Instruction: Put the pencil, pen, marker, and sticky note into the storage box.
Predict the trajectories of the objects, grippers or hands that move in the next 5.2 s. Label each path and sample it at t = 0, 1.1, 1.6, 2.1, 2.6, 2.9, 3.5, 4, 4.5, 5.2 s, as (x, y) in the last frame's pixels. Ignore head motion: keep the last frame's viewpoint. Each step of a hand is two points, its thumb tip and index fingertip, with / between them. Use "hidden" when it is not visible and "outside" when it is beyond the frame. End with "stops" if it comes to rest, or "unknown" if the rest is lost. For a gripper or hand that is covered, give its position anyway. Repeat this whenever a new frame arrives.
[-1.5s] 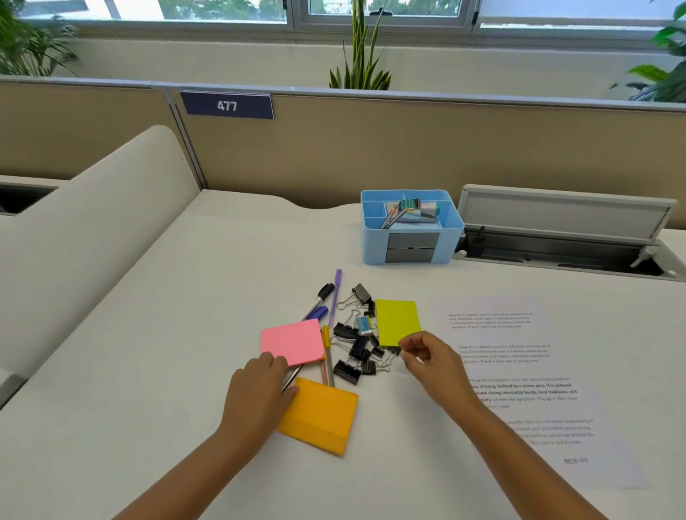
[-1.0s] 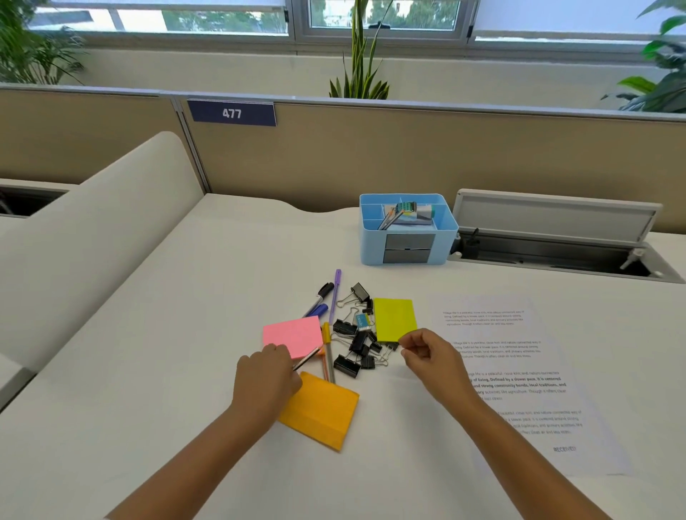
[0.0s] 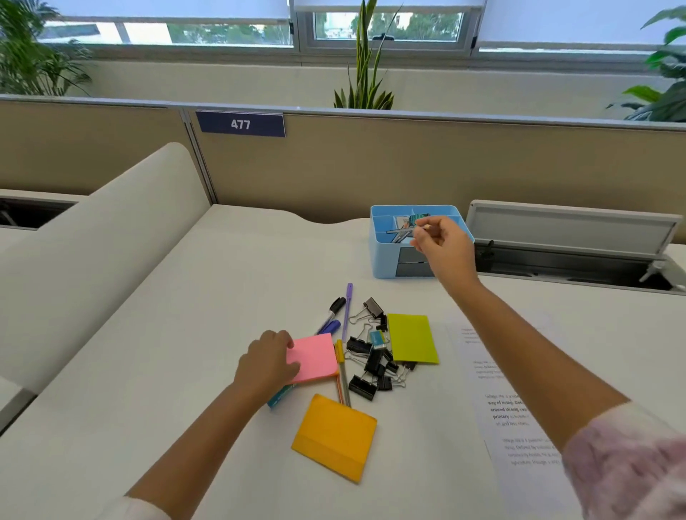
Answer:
teal and white marker with black cap: (280, 397) (280, 397) (280, 397) (297, 387) (318, 337) (344, 328) (359, 313) (401, 208) (401, 216) (387, 211)
marker with blue cap: (329, 328) (329, 328) (329, 328) (328, 337) (319, 313) (341, 303) (339, 279) (313, 285) (308, 296) (341, 292)
white marker with black cap: (330, 316) (330, 316) (330, 316) (330, 316) (330, 316) (330, 316) (330, 316) (330, 316) (330, 316) (328, 296)
pink sticky note pad: (312, 358) (320, 369) (322, 372) (327, 369) (335, 355) stops
left hand: (300, 359)/(292, 339) (294, 380)/(288, 353) (303, 393)/(274, 345) (312, 377)/(297, 374) (322, 350)/(309, 347) (354, 344)/(339, 338) (350, 311)/(350, 318) (319, 311)/(325, 321) (311, 322)/(315, 331) (334, 316)/(340, 315)
right hand: (419, 226)/(418, 224) (422, 352)/(414, 348) (448, 357)/(438, 352) (432, 365)/(422, 361) (373, 348)/(367, 339) (350, 311)/(350, 302) (354, 281)/(366, 273) (406, 193)/(411, 188) (402, 204)/(409, 199) (354, 261)/(350, 254)

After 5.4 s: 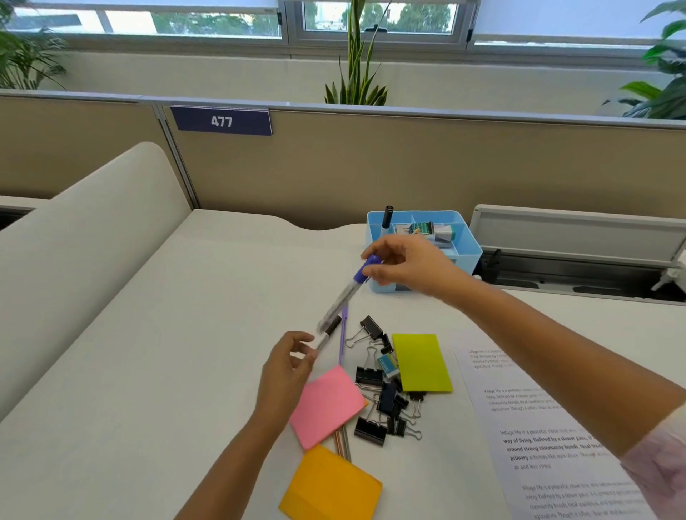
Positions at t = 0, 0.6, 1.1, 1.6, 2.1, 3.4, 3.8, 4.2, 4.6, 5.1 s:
marker with blue cap: (347, 295) (397, 223) (394, 229) stops
white marker with black cap: (322, 338) (313, 350) (331, 318) (387, 224) (383, 224) (385, 230) stops
pink sticky note pad: (327, 406) (327, 406) (327, 406) (327, 406) (327, 406) (324, 406) (311, 393) (309, 348) (306, 337) (315, 324)
orange sticky note pad: (331, 488) (331, 488) (331, 488) (331, 488) (331, 488) (330, 489) (382, 382) (427, 186) (398, 196) (384, 214)
left hand: (314, 348)/(315, 340) (304, 372)/(298, 361) (314, 342)/(314, 335) (306, 359)/(294, 331) (307, 359)/(297, 333) (335, 423)/(310, 366) (325, 406)/(301, 368) (312, 353)/(302, 338) (308, 343)/(299, 331) (322, 327)/(310, 319)
right hand: (364, 267)/(361, 256) (405, 209)/(405, 201) (361, 269)/(366, 253) (395, 215)/(393, 211) (390, 211)/(391, 200) (347, 487)/(358, 447) (403, 356)/(398, 348) (447, 169)/(441, 159) (412, 180)/(401, 179) (397, 191)/(388, 182)

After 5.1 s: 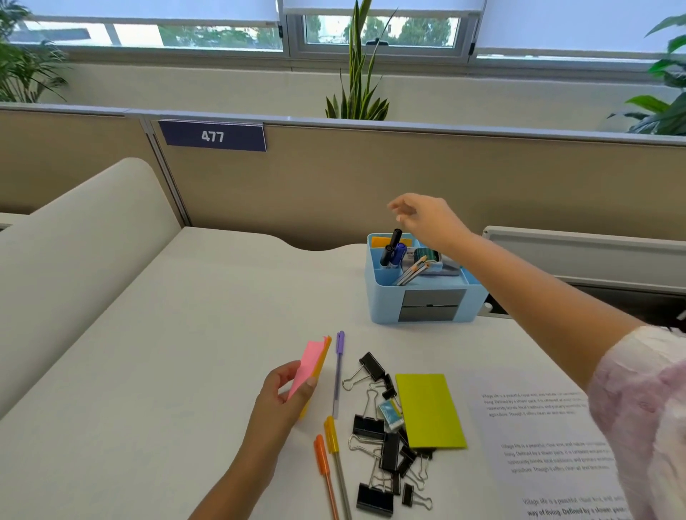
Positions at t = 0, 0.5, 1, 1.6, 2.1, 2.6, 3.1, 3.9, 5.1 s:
pink sticky note pad: (308, 370) (357, 344) (388, 226) (393, 246) (393, 246) (393, 246) (393, 246) hidden hidden
lime green sticky note pad: (431, 411) (431, 411) (431, 411) (431, 411) (431, 411) (427, 416) (426, 381) (404, 231) (408, 247)
pen with yellow cap: (338, 467) (338, 467) (338, 467) (338, 467) (338, 467) (338, 467) (338, 467) (338, 467) (322, 466)
purple pen: (338, 373) (338, 373) (338, 373) (338, 373) (338, 373) (338, 373) (338, 373) (338, 373) (324, 390)
left hand: (315, 372)/(303, 360) (350, 344)/(350, 319) (348, 364)/(324, 359) (353, 368)/(329, 368) (343, 374)/(331, 376) (342, 383)/(334, 382) (344, 384)/(334, 382) (341, 384)/(333, 383) (320, 406)/(318, 387)
right hand: (401, 215)/(391, 205) (384, 307)/(370, 297) (407, 208)/(397, 200) (409, 212)/(403, 205) (418, 325)/(408, 320) (430, 453)/(407, 389) (448, 377)/(432, 363) (415, 211)/(405, 206) (326, 485)/(342, 481)

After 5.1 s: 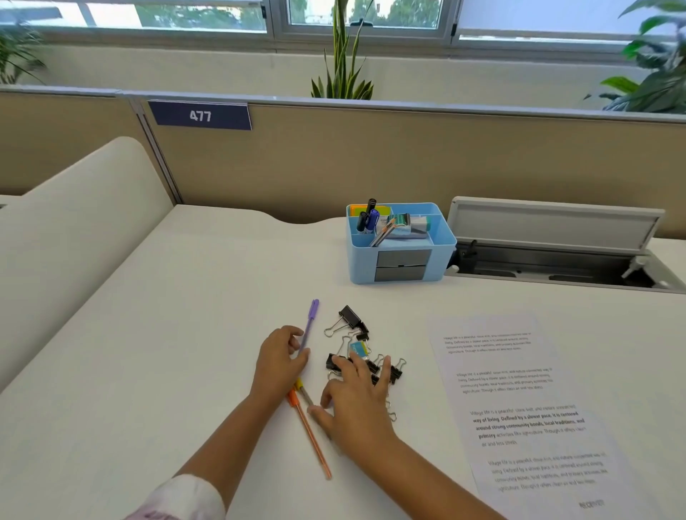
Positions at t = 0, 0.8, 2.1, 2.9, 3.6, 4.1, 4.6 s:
pen with yellow cap: (308, 399) (348, 312) (443, 205) stops
purple pen: (307, 332) (305, 338) (313, 338) (354, 301) (398, 303) (445, 197) (436, 204)
left hand: (305, 350)/(303, 334) (292, 343)/(293, 341) (296, 358)/(294, 355) (333, 334)/(344, 324) (367, 342)/(371, 326) (267, 373)/(302, 358) (287, 398)/(290, 389)
right hand: (309, 406)/(324, 404) (348, 313)/(353, 320) (395, 264)/(401, 244) (351, 320)/(350, 309) (413, 275)/(403, 285) (452, 193)/(447, 192) (444, 200)/(449, 201)

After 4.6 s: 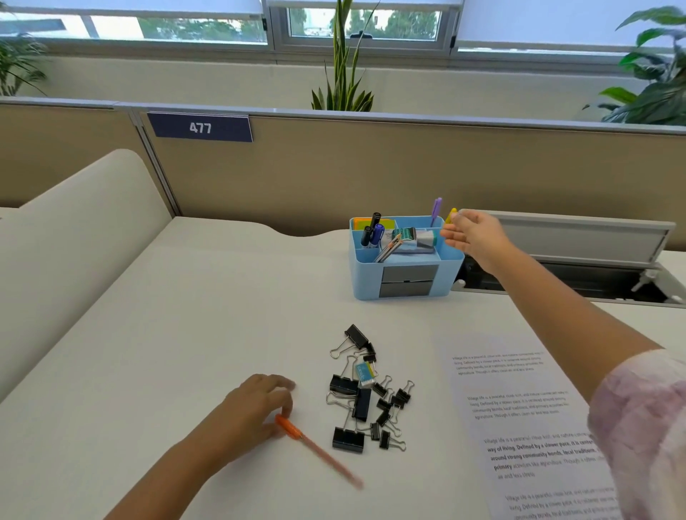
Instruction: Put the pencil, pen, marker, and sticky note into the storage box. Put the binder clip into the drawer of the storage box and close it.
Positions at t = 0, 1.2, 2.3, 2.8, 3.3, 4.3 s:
orange pen: (319, 451) (446, 209) (400, 224) stops
small blue and white eraser: (366, 372) (366, 372) (366, 372) (366, 372) (365, 375) (459, 246)
left hand: (289, 426)/(292, 415) (367, 368)/(352, 350) (334, 399)/(337, 372) (324, 394)/(323, 388) (321, 399)/(323, 388) (321, 402)/(323, 390)
right hand: (451, 214)/(456, 215) (467, 187)/(455, 179) (443, 223)/(438, 212) (377, 368)/(356, 352) (384, 377)/(352, 364) (462, 251)/(459, 228)

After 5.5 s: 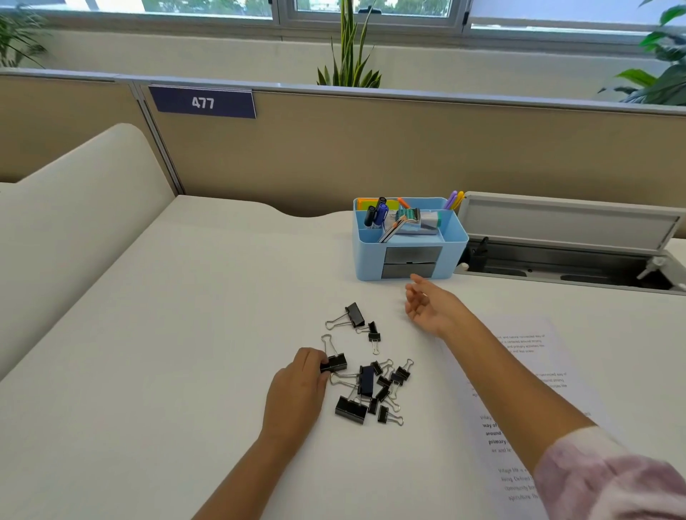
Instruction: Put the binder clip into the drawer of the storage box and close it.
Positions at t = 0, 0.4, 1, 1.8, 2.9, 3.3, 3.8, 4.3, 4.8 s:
gray storage box drawer: (413, 255) (412, 255) (414, 263) (414, 273) stops
large black binder clip: (355, 315) (355, 315) (355, 315) (355, 315) (430, 271) stops
large black binder clip: (333, 363) (333, 364) (334, 363) (333, 363) (334, 363) (331, 359) (374, 344) (417, 262) (395, 270)
left hand: (323, 376)/(324, 365) (323, 377)/(323, 365) (323, 376)/(323, 365) (322, 376)/(323, 364) (324, 376)/(323, 366) (320, 369)/(319, 362) (355, 378)/(350, 352) (368, 427)/(343, 396) (353, 418)/(342, 408)
right hand: (411, 287)/(407, 278) (402, 285)/(405, 263) (404, 286)/(405, 273) (372, 313)/(369, 302) (422, 271)/(434, 265) (378, 321)/(380, 300) (371, 350)/(368, 329) (412, 264)/(422, 252) (356, 396)/(350, 365)

